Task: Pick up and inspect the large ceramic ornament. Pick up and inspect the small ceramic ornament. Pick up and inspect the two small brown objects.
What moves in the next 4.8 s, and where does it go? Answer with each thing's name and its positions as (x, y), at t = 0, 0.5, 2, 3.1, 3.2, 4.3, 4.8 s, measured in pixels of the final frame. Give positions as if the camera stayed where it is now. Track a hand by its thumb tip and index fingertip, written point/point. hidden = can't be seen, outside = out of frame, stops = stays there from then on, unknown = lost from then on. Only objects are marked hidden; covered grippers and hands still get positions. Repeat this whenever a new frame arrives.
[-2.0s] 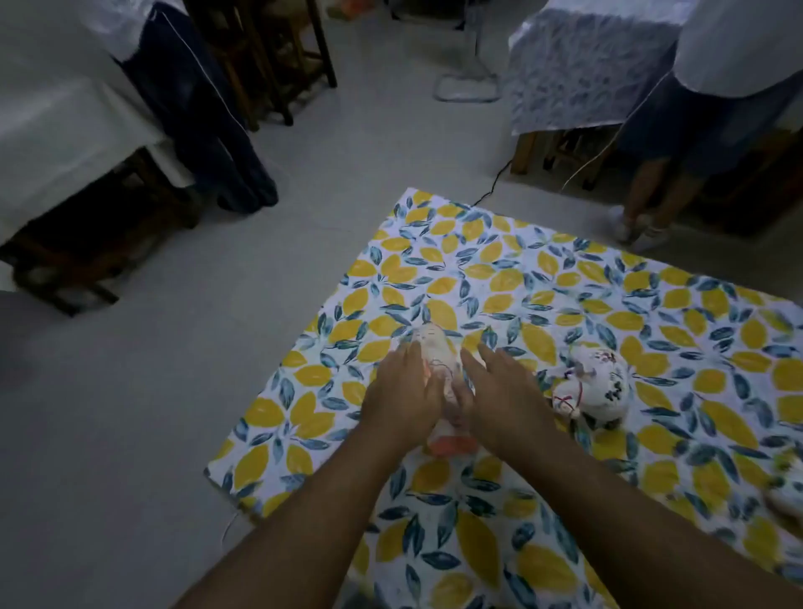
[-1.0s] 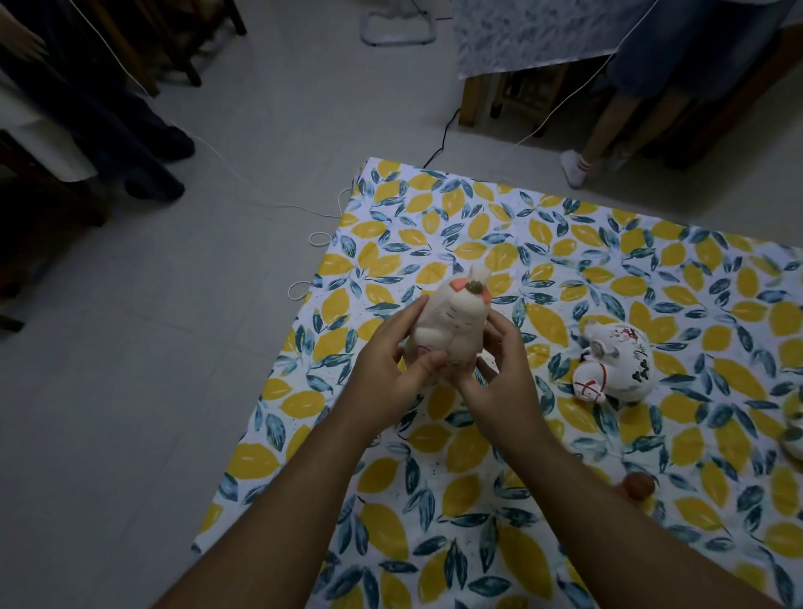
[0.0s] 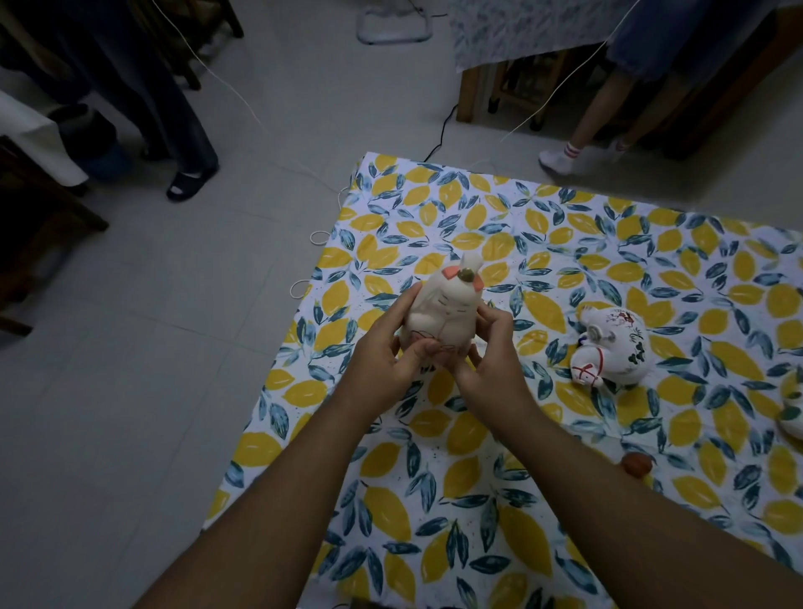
white ceramic lucky cat with red markings: (611, 347) (611, 347) (669, 345) (559, 349) (563, 351) (551, 363) (551, 363)
tiny white ceramic cat: (793, 412) (793, 412) (738, 399) (615, 382) (624, 381) stops
small brown figurine: (635, 466) (635, 466) (635, 466) (635, 466) (635, 466) (746, 501) (728, 414)
small brown figurine: hidden outside outside outside outside outside (783, 429)
left hand: (431, 337)/(418, 284) (441, 346)/(414, 295) (680, 367)/(680, 301) (579, 366)/(563, 316) (590, 369)/(567, 318) (757, 516)/(749, 495) (749, 436)/(735, 411)
right hand: (437, 352)/(467, 308) (472, 359)/(491, 316) (739, 410)/(744, 368) (606, 391)/(629, 352) (628, 391)/(645, 358) outside (784, 441)/(777, 402)

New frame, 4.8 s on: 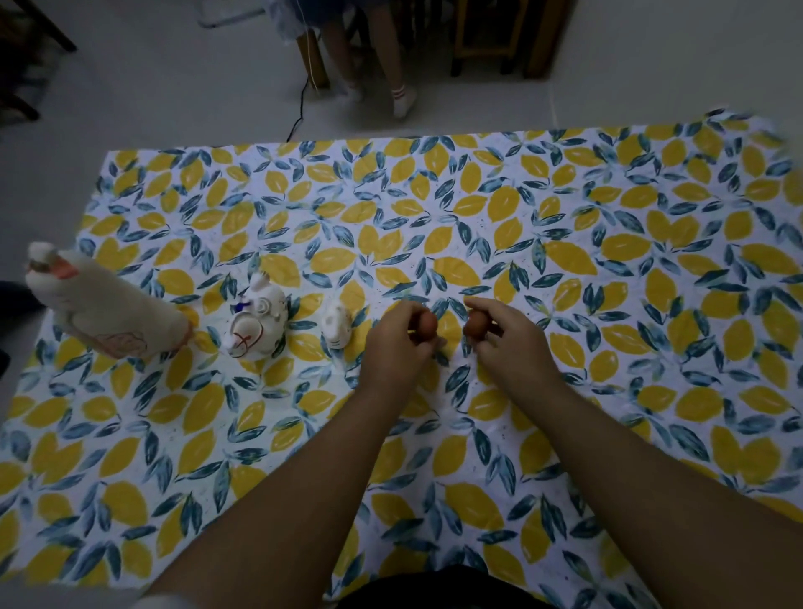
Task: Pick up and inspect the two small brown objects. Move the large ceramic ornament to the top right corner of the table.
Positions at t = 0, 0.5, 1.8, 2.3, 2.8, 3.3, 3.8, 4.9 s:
tall ceramic lady figurine: (107, 311) (107, 311) (107, 311) (121, 290) (222, 175) (720, 129) outside (782, 159)
left hand: (442, 342)/(427, 322) (435, 336)/(425, 320) (105, 355)/(93, 326) (55, 292)/(71, 268) (49, 135)/(67, 97) (793, 64)/outside outside (721, 136)/(692, 117)
right hand: (475, 338)/(469, 304) (473, 334)/(463, 304) (142, 352)/(160, 295) (76, 333)/(62, 267) (185, 228)/(175, 108) (750, 125)/outside outside (705, 183)/(764, 166)

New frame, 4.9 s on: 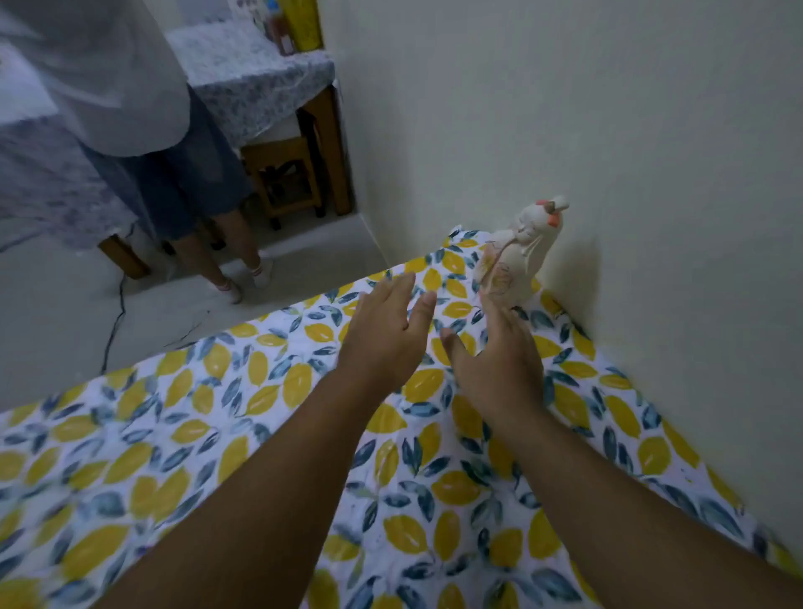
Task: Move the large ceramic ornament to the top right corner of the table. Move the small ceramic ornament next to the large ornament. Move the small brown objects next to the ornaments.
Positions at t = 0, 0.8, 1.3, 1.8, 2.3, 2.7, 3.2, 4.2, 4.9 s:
white ceramic lucky cat with red markings: hidden hidden outside (260, 454) (544, 348) (560, 343) (560, 344) (546, 345) (546, 345)
tiny white ceramic cat: outside outside outside (332, 461) (581, 388) (583, 394) (578, 406) stops
small brown figurine: (235, 595) (235, 595) (235, 595) (235, 595) hidden hidden hidden hidden (496, 513)
small brown figurine: (294, 568) (294, 568) (294, 568) (294, 568) (294, 568) (294, 568) (294, 568) (294, 568) (585, 518)
left hand: (418, 302)/(402, 281) outside outside (282, 481)/(264, 397) (532, 364)/(538, 322) (544, 363)/(554, 329) (544, 362)/(553, 327) outside/(251, 547) (510, 529)/(511, 472)
right hand: (435, 333)/(475, 299) outside/(72, 607) outside (314, 481)/(341, 433) (558, 390)/(581, 371) (558, 393)/(583, 378) (549, 404)/(581, 388) outside/(285, 525) (550, 524)/(571, 493)

